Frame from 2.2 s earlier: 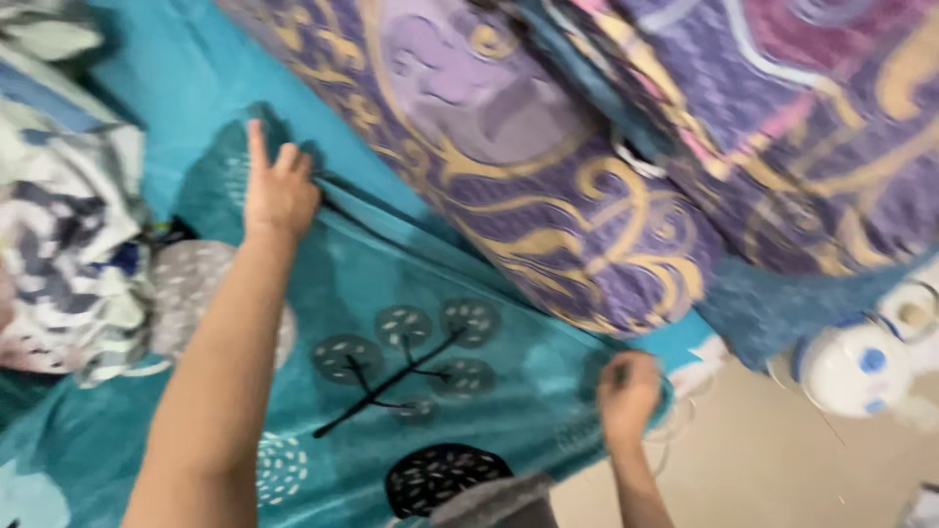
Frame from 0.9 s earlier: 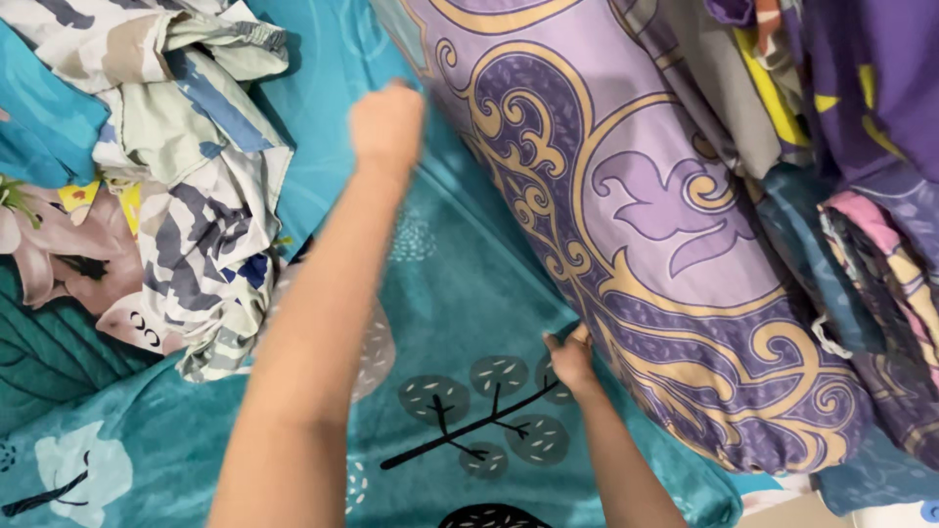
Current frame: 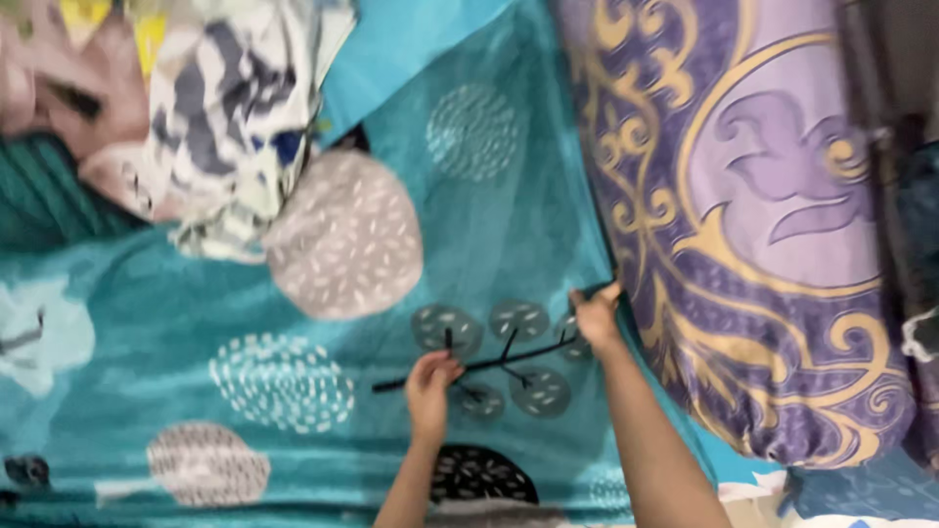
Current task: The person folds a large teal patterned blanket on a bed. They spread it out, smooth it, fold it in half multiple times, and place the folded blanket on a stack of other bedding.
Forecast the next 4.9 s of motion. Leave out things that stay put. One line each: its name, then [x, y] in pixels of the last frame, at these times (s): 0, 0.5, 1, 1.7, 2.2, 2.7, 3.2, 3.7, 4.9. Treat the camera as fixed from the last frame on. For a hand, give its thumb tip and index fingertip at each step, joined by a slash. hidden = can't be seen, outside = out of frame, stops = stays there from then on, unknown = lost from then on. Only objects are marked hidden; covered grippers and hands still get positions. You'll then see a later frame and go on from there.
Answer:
teal tree-patterned blanket: [323, 352] [355, 390] [348, 462] [333, 500] [356, 486] [372, 465] [365, 473] [351, 478] outside
left hand: [442, 365]/[445, 356] [382, 508]/outside outside/[359, 509] outside outside outside/[379, 517] outside [382, 525]/[388, 524] outside
right hand: [572, 293]/[619, 272] [600, 369]/[617, 345] [584, 497]/[585, 496] [609, 484]/[607, 474] [708, 463]/[702, 450] [735, 461]/[748, 443] [744, 451]/[783, 440] [765, 463]/[772, 462] outside

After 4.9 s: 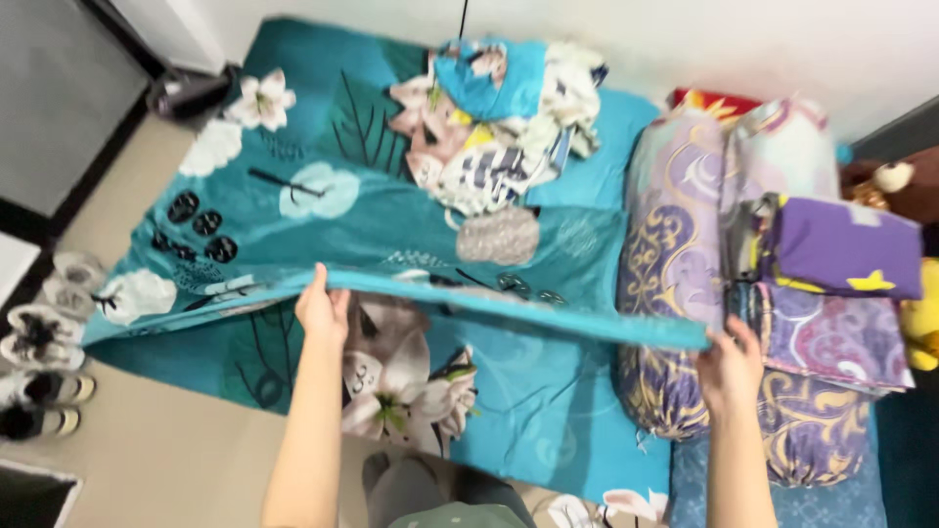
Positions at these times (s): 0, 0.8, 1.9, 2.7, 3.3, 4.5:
teal tree-patterned blanket: [374, 257] [355, 186] [399, 230] [410, 301] [411, 293] [493, 260]
left hand: [320, 268]/[322, 271] [228, 175]/[227, 159] [334, 286]/[326, 279] [368, 447]/[367, 430] [512, 323]/[509, 314] unknown
right hand: [713, 336]/[731, 320] [828, 179]/[837, 161] [728, 328]/[735, 302] [624, 491]/[626, 474] [601, 446]/[615, 430] [634, 372]/[638, 370]

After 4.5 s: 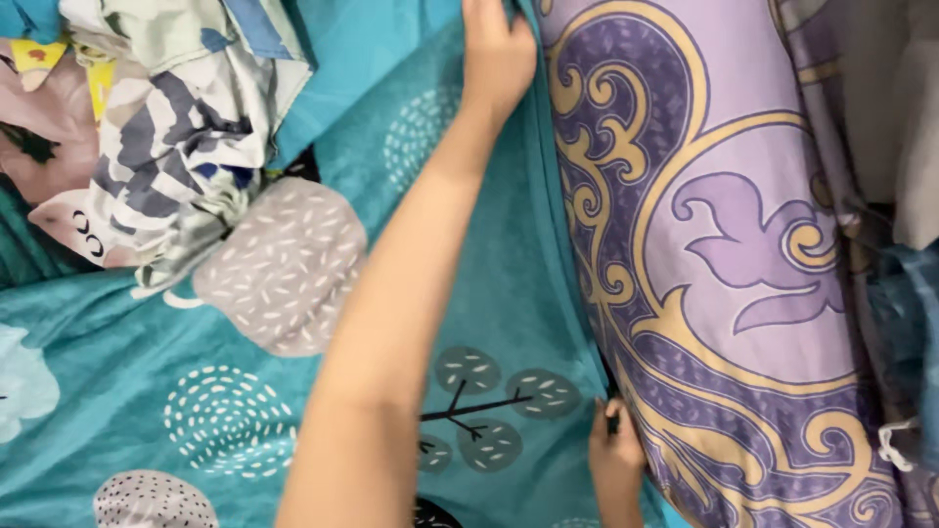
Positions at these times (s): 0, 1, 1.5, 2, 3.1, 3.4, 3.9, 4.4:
teal tree-patterned blanket: [279, 389] [228, 446] [286, 430] [281, 448] [272, 492] [249, 501] outside outside
right hand: [601, 406]/[606, 404] [564, 527]/[599, 514] outside outside outside outside outside outside

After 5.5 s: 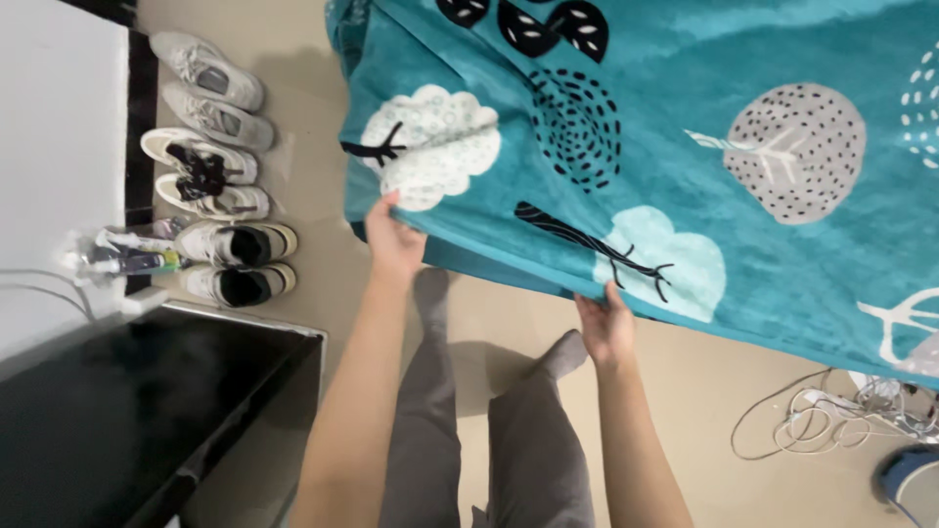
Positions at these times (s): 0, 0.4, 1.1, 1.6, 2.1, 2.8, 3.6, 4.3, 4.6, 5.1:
teal tree-patterned blanket: [690, 147] [659, 128] [661, 125] [703, 136] [785, 59] [665, 103] [675, 89] [674, 88] [654, 103] [632, 94]
left hand: [396, 192]/[409, 179] [322, 119]/[348, 110] [264, 189]/[300, 173] [287, 174]/[311, 170] [461, 260]/[436, 279] [512, 180]/[468, 190] [521, 192]/[458, 203] [657, 53]/[543, 116] [652, 80]/[545, 141] [644, 84]/[544, 150]
right hand: [613, 283]/[602, 279] [628, 309]/[622, 298] [677, 304]/[667, 297] [594, 321]/[609, 330] [676, 143]/[676, 130] [618, 60]/[629, 61] outside outside outside outside

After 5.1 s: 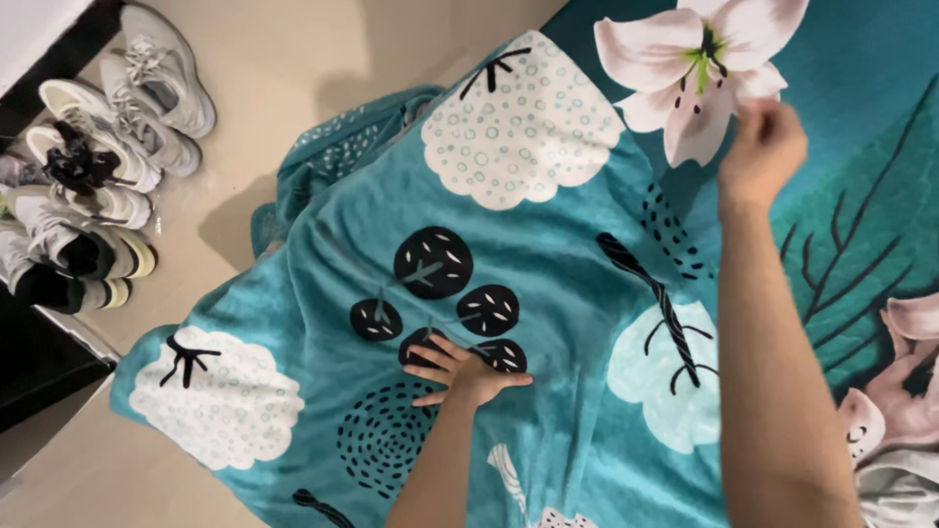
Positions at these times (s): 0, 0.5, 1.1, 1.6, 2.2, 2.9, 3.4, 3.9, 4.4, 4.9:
teal tree-patterned blanket: [514, 381] [516, 382] [522, 377] [537, 389] [571, 413] [557, 472] [599, 496] outside outside outside
left hand: [531, 378]/[428, 340] [531, 376]/[427, 336] [530, 373]/[425, 336] [529, 362]/[422, 322] [520, 344]/[427, 303] [513, 328]/[462, 281] [640, 423]/[662, 413] [802, 468]/[857, 467] [862, 524]/[871, 511] [864, 482]/[902, 472]
right hand: [737, 109]/[733, 124] [656, 136]/[658, 137] [641, 84]/[646, 86] [707, 300]/[726, 290] [801, 264]/[809, 259] [561, 516]/[601, 503] [568, 506]/[617, 481] outside outside outside

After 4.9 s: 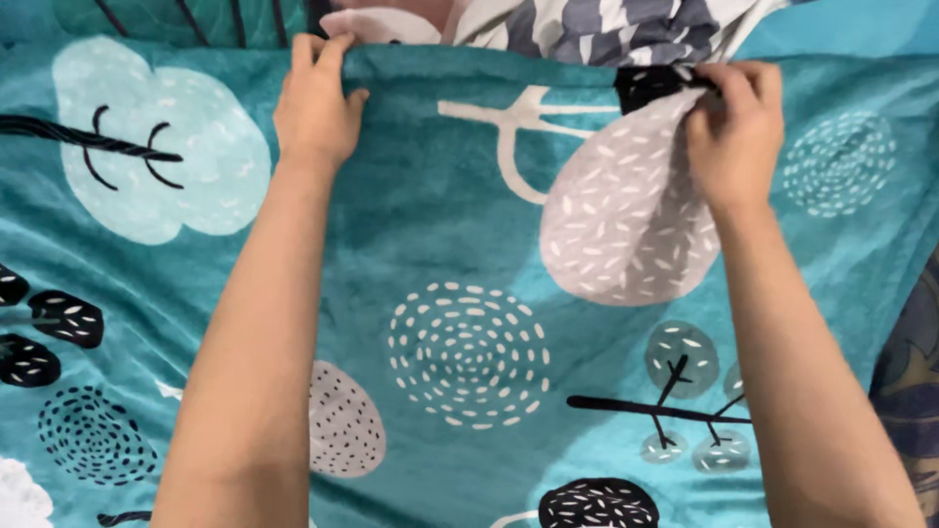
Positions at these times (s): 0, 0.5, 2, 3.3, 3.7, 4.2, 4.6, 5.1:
teal tree-patterned blanket: [433, 315] [431, 315] [399, 340] [345, 350] [256, 378] [226, 422] [170, 456] outside
left hand: [361, 93]/[348, 44] [354, 61]/[331, 42] [421, 283]/[394, 236] outside outside outside outside outside
right hand: [712, 109]/[703, 74] [637, 129]/[644, 86] [534, 270]/[548, 230] outside outside/[323, 503] outside outside outside

